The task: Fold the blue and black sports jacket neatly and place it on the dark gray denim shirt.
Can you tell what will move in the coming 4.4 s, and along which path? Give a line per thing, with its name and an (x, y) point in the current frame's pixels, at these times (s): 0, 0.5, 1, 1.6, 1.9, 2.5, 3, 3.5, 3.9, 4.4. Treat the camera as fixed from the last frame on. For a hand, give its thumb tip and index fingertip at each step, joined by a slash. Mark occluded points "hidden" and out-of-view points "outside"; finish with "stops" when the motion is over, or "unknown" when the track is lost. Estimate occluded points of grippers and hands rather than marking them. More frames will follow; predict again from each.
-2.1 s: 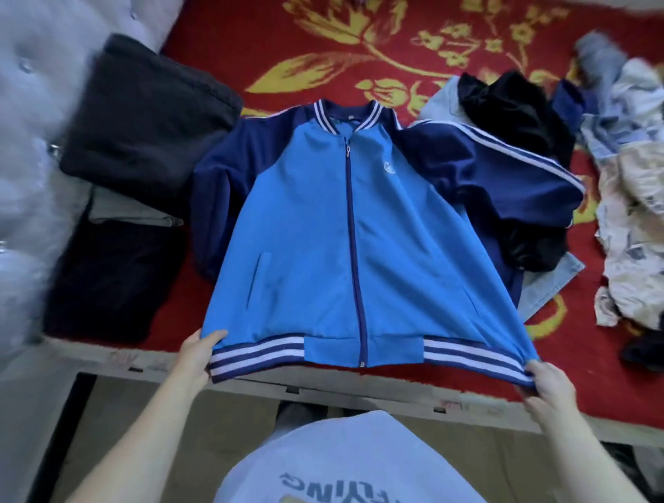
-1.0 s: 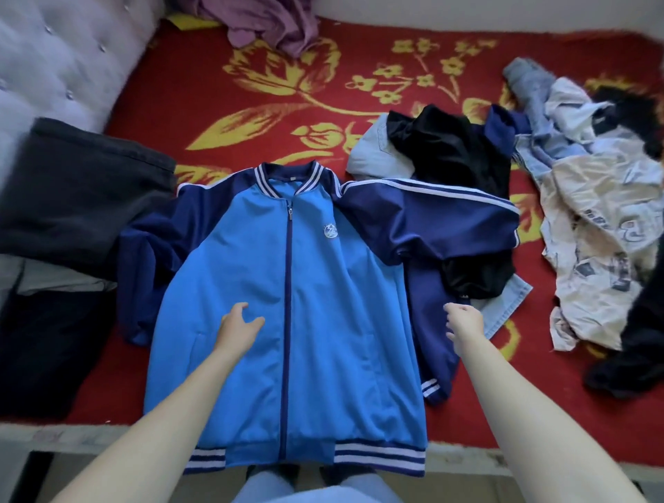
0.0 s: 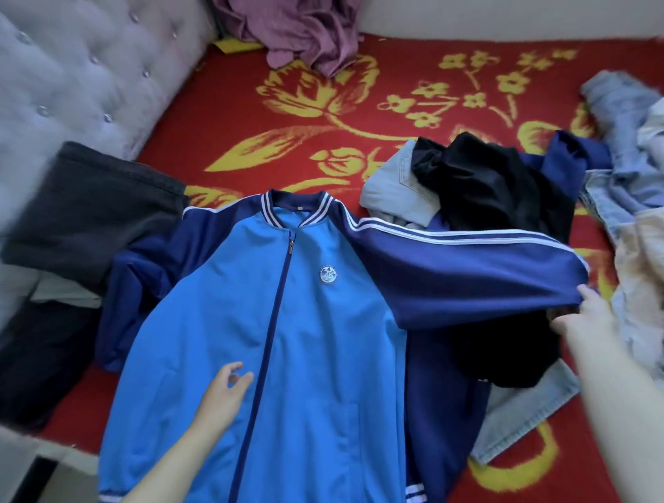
blue and navy sports jacket: (270, 347) (262, 364) (267, 369) (267, 360) (272, 356) (271, 345) (268, 348) (272, 347) (279, 352) (273, 360)
left hand: (248, 373)/(245, 365) (224, 386)/(230, 378) (207, 395)/(186, 409) (173, 434)/(171, 424) (113, 400)/(97, 396) (51, 334)/(43, 328) (99, 400)/(129, 385) (156, 326)/(150, 292) (181, 320)/(193, 298) (160, 308)/(164, 300)
right hand: (572, 277)/(576, 293) (379, 297)/(373, 290) (364, 405)/(354, 380) (395, 385)/(381, 346) (306, 418)/(294, 373) (249, 398)/(253, 375) (307, 355)/(305, 353) (247, 352)/(267, 327) (336, 355)/(368, 383) (340, 391)/(363, 403)

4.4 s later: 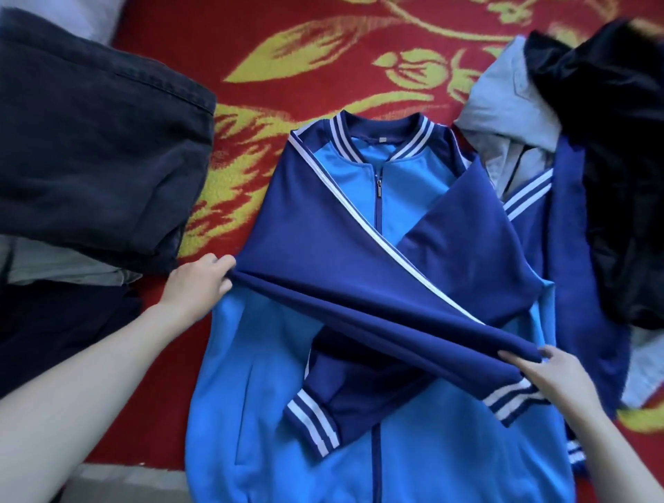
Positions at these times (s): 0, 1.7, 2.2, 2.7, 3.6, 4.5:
blue and navy sports jacket: (379, 327) (382, 286) (382, 313) (382, 345) (376, 342) (390, 367)
left hand: (226, 277)/(225, 265) (285, 143)/(289, 142) unknown
right hand: (492, 356)/(518, 367) (470, 164)/(468, 128) unknown

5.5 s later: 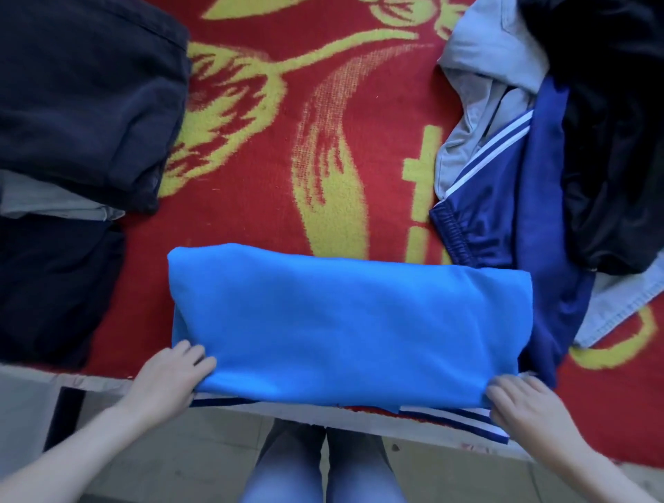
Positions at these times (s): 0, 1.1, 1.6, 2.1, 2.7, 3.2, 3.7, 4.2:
blue and navy sports jacket: (351, 332) (347, 347) (342, 346) (349, 349) (266, 342) (244, 334) (242, 331) (243, 327)
left hand: (169, 408)/(201, 373) (213, 328)/(188, 299) (303, 385)/(302, 352) (299, 373)/(306, 337) (120, 337)/(205, 314) unknown
right hand: (499, 393)/(497, 397) (495, 355)/(525, 328) (499, 372)/(538, 358) (496, 367)/(507, 358) (189, 361)/(178, 326) (150, 352)/(153, 319) (253, 347)/(272, 309) (252, 350)/(270, 317)

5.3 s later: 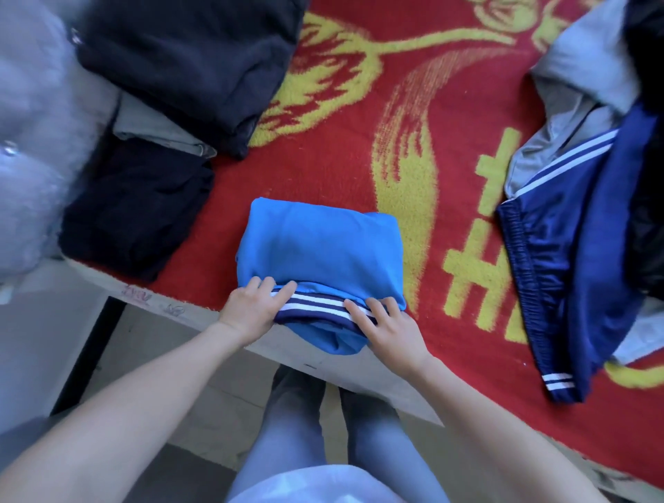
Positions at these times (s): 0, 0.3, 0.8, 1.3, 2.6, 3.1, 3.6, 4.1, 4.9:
blue and navy sports jacket: (322, 268) (327, 254) (330, 196) (138, 51) (223, 2) outside outside (201, 11) (201, 11)
left hand: (255, 323)/(286, 285) (270, 334)/(290, 267) (263, 293)/(274, 218) (80, 186)/(42, 36) (166, 83)/(164, 51) (133, 6)/(100, 15) (86, 16)/(52, 1) (113, 70)/outside unknown
right hand: (377, 329)/(353, 297) (403, 319)/(372, 260) (431, 266)/(394, 189) (283, 49)/outside (189, 69)/(186, 37) (209, 79)/(216, 34) (185, 93)/(171, 51) (214, 64)/(214, 24) unknown

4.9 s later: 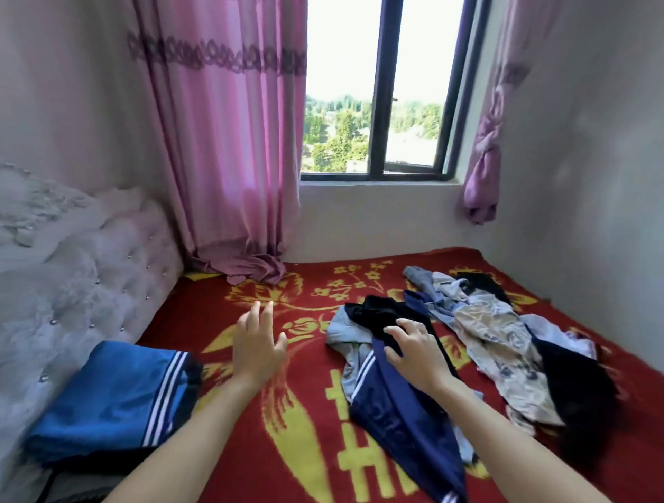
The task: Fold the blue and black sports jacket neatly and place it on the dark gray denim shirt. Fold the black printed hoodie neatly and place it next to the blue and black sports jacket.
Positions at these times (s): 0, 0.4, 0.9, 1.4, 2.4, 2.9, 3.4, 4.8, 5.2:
black printed hoodie: (389, 319) (389, 319) (389, 319) (389, 319) (389, 319) (408, 355) (405, 357) (423, 309) (426, 394)
left hand: (282, 338)/(268, 309) (464, 354)/(447, 315) (458, 352)/(443, 324) (430, 365)/(414, 346) (417, 477)/(401, 475) (395, 477)/(381, 478) (426, 452)/(415, 455) (441, 251)/(444, 250) (436, 292)/(428, 287)
right hand: (384, 342)/(383, 320) (582, 427)/(583, 403) (590, 435)/(591, 415) (518, 402)/(511, 388) (448, 425)/(445, 412) (432, 410)/(435, 405) (478, 390)/(477, 392) (530, 192)/(536, 193) (547, 282)/(548, 284)

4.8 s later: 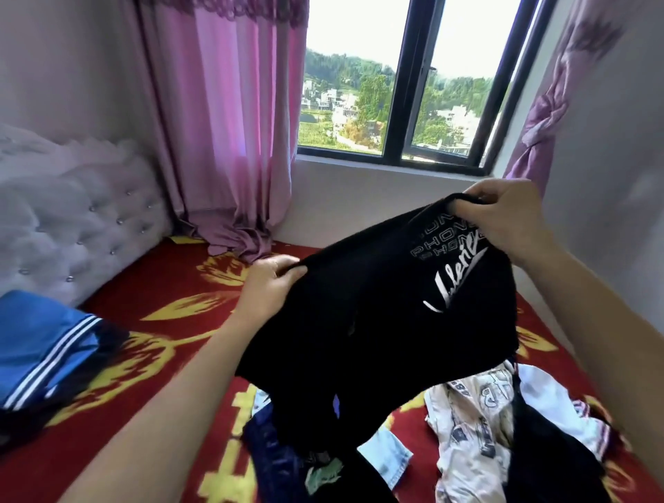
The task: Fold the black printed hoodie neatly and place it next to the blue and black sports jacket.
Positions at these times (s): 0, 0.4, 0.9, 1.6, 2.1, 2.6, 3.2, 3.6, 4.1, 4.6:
black printed hoodie: (379, 327) (369, 423) (388, 476) (379, 482) (379, 474) (414, 428) (320, 377) (269, 400) (194, 493) (203, 445)
left hand: (304, 269)/(309, 269) (318, 321)/(316, 312) (249, 501)/(246, 495) outside (290, 447)/(285, 438) (341, 463)/(333, 452) (144, 284)/(146, 276) (38, 329)/(53, 322) (37, 456)/(34, 472) (105, 359)/(105, 368)
right hand: (445, 202)/(449, 206) (500, 341)/(505, 344) outside/(360, 497) (355, 489)/(352, 482) (430, 348)/(424, 345) (451, 270)/(445, 270) (472, 233)/(468, 240) (413, 265)/(408, 273) (305, 378)/(301, 388) (293, 328)/(290, 331)

